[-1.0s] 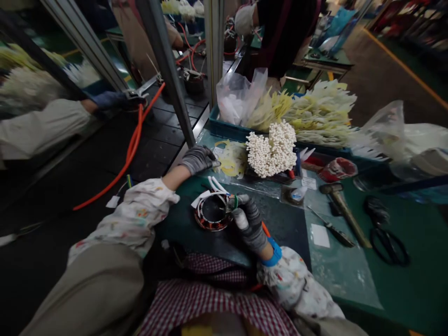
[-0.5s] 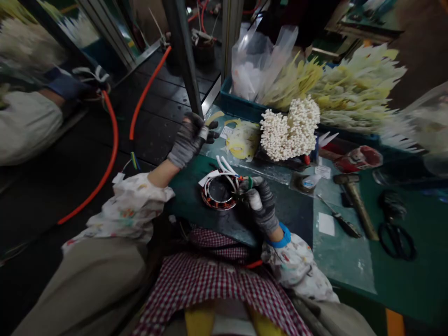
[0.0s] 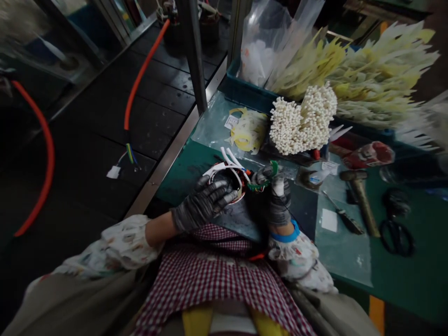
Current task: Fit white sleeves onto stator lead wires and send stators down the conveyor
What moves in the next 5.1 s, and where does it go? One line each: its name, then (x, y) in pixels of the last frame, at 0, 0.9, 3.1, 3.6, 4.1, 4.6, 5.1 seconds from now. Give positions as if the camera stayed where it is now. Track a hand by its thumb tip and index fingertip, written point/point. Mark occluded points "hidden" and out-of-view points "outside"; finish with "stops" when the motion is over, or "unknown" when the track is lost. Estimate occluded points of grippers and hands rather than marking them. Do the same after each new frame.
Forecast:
ring stator with orange cable: (226, 186) (226, 185) (246, 198) (248, 196) (234, 180) stops
curved green circuit board: (262, 185) (214, 189) (236, 212) (238, 211) (222, 179) (225, 185) hidden
left hand: (224, 207)/(235, 196) (213, 179)/(216, 153) (243, 214)/(241, 184) (244, 212)/(246, 182) unknown
right hand: (277, 170)/(261, 180) (214, 195)/(211, 187) (252, 211)/(247, 202) unknown

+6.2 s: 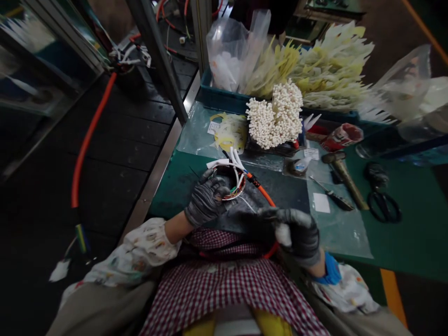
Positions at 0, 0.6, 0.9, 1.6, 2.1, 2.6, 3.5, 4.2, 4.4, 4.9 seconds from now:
curved green circuit board: hidden hidden hidden hidden (214, 187) (225, 193) (232, 185) (235, 184) (236, 184) hidden
thin white cable tie: (246, 203) (227, 177) (235, 196) (239, 185) (237, 179) (235, 173) (230, 164) (233, 166) (234, 166) hidden
thin white cable tie: hidden hidden hidden hidden hidden hidden (248, 127) (237, 206) (231, 207) (226, 176)
left hand: (231, 198)/(228, 193) (234, 197)/(234, 192) (235, 197)/(233, 192) (232, 196)/(232, 193) (222, 198)/(228, 193) (204, 189)/(215, 192) (221, 191)/(218, 187) (224, 198)/(219, 187) stops
right hand: (272, 213)/(265, 230) (227, 183)/(227, 183) (235, 189)/(231, 187) (234, 216)/(230, 218) (239, 166)/(242, 151) (225, 174)/(224, 166) (261, 108)/(255, 114) (266, 215)/(263, 219) (242, 223)/(235, 222) (225, 178)/(222, 181)

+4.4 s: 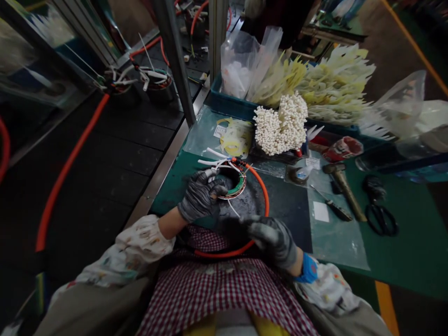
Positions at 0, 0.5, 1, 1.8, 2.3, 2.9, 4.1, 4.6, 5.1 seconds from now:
ring stator with orange cable: (229, 180) (224, 181) (223, 182) (217, 182) (224, 180) (226, 178) (237, 203) (254, 193) (256, 188)
curved green circuit board: (238, 187) hidden hidden hidden (232, 187) (235, 185) (244, 209) (253, 202) (255, 199)
thin white cable tie: (237, 169) hidden hidden (250, 166) (240, 168) (238, 169) (260, 208) (273, 200) hidden
thin white cable tie: (234, 208) (230, 178) (229, 197) (225, 190) (220, 197) (223, 195) (241, 232) (253, 227) (263, 219)
small white glue bottle: (302, 174) (302, 174) (302, 174) (302, 174) (302, 168) hidden (261, 219) (273, 209) (275, 203)
left hand: (223, 200)/(221, 190) (224, 198)/(224, 191) (225, 199)/(223, 192) (221, 195)/(222, 193) (219, 170)/(218, 164) (223, 172)/(219, 162) (234, 206)/(243, 187) (262, 182)/(265, 173) (276, 169)/(260, 168)
right hand: (244, 225)/(236, 224) (230, 180)/(225, 183) (230, 189)/(227, 187) (228, 170)/(225, 174) (299, 169)/(304, 169) unknown

